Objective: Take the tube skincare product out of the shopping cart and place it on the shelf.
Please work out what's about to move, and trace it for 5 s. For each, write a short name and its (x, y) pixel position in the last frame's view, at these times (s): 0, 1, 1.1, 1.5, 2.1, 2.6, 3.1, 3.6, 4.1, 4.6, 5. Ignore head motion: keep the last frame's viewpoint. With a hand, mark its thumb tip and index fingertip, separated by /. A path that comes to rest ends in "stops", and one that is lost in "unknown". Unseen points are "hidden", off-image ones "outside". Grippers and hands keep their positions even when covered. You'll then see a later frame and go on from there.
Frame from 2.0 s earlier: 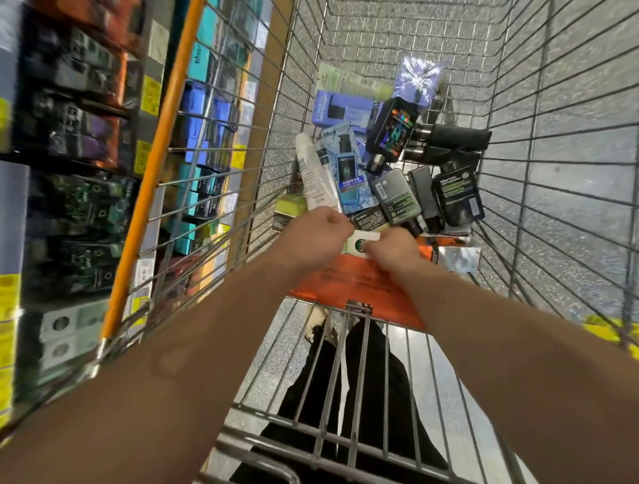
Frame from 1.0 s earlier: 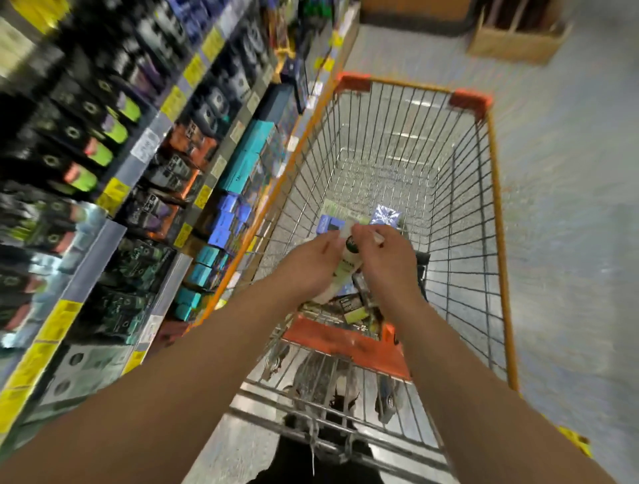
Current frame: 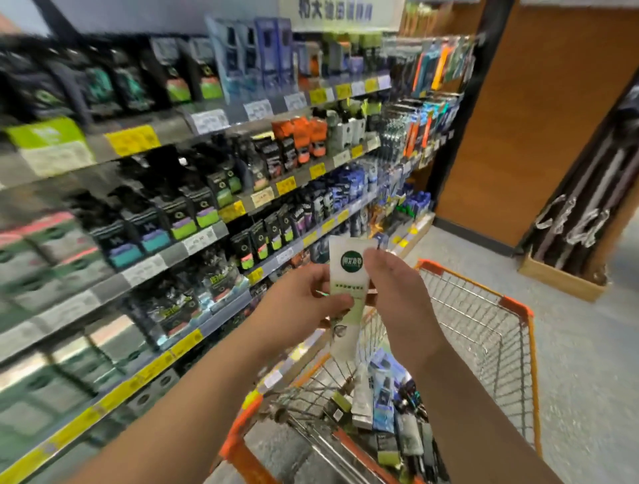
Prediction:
white and green leaf-print tube: (348, 297) outside outside outside outside outside outside outside outside stops
left hand: (347, 296)/(350, 287) outside outside outside outside outside outside outside outside outside outside
right hand: (366, 247)/(348, 261) outside outside outside outside outside outside outside outside outside outside

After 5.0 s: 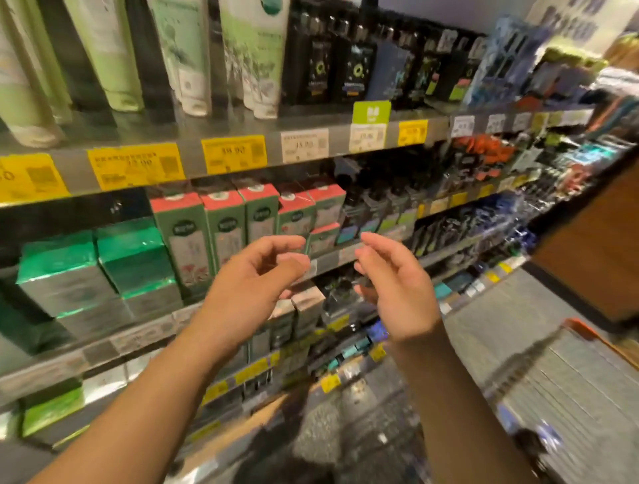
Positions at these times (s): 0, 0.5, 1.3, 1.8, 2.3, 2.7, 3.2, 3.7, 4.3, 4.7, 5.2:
light green tube with white label: hidden hidden hidden hidden hidden (552, 406) (552, 406) (518, 398) (514, 401) (539, 415) (596, 399)
left hand: (301, 257)/(305, 242) (541, 379)/(546, 365) outside outside outside (606, 424)/(607, 428) (526, 425)/(522, 431) (495, 443)/(495, 448) (496, 440)/(497, 447) (505, 444)/(508, 450) (567, 410)/(568, 411)
right hand: (361, 249)/(360, 234) outside outside outside outside (629, 434)/(618, 430) (549, 421)/(547, 422) (510, 418)/(518, 409) (506, 420)/(518, 416) (520, 423)/(532, 427) (566, 402)/(564, 407)

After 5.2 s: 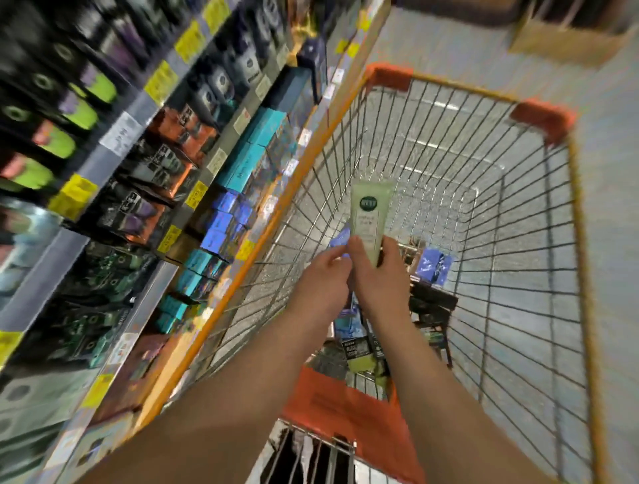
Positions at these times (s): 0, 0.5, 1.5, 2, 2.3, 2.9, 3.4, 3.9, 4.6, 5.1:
light green tube with white label: (368, 222) (267, 187) hidden hidden hidden hidden hidden hidden hidden hidden
left hand: (354, 252)/(360, 248) (319, 237)/(341, 203) unknown
right hand: (354, 237)/(360, 242) (368, 188)/(296, 203) unknown

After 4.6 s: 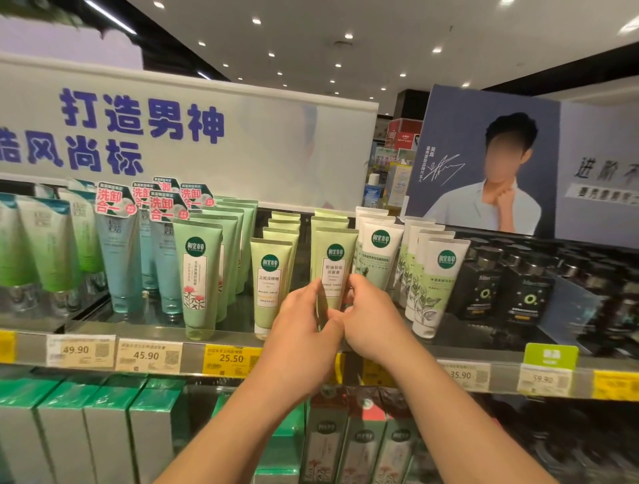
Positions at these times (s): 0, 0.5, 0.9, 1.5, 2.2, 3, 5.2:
left hand: (334, 310)/(316, 266) (335, 303)/(320, 267) (337, 305)/(331, 275) (415, 385)/(412, 354) outside unknown
right hand: (325, 308)/(330, 286) (329, 310)/(331, 288) (342, 306)/(358, 278) (441, 373)/(445, 360) outside unknown

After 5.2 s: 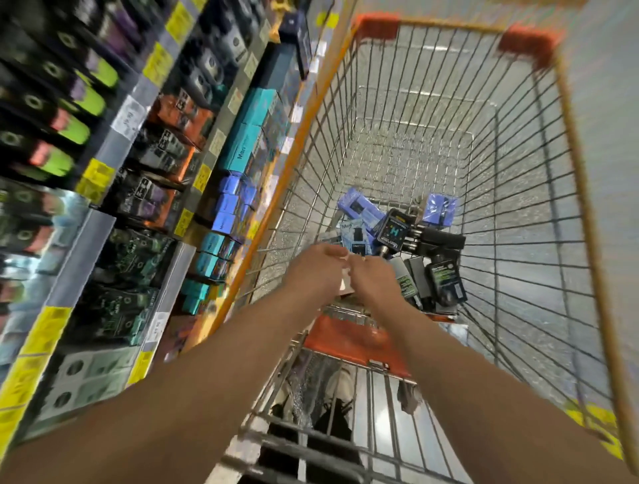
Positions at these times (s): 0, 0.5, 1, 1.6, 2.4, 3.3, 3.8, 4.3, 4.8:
white and green leaf-print tube: (345, 279) (327, 247) hidden hidden hidden hidden hidden hidden hidden
left hand: (337, 265)/(351, 252) (325, 257)/(343, 199) unknown
right hand: (357, 259)/(352, 280) (351, 224)/(347, 273) unknown

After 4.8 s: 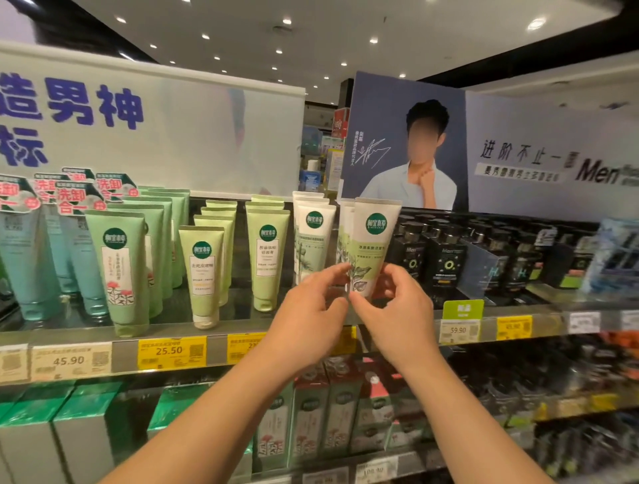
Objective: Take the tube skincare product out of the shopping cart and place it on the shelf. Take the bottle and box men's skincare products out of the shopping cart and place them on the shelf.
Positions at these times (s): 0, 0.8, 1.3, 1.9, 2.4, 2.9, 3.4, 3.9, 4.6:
white and green leaf-print tube: (369, 251) (380, 264) (377, 266) (376, 276) (376, 276) hidden hidden hidden hidden
left hand: (340, 295)/(349, 256) (365, 309)/(365, 275) (365, 316)/(361, 279) (368, 357)/(374, 328) outside outside unknown
right hand: (350, 295)/(366, 271) (370, 296)/(382, 282) (368, 296)/(383, 288) (426, 340)/(424, 330) outside unknown

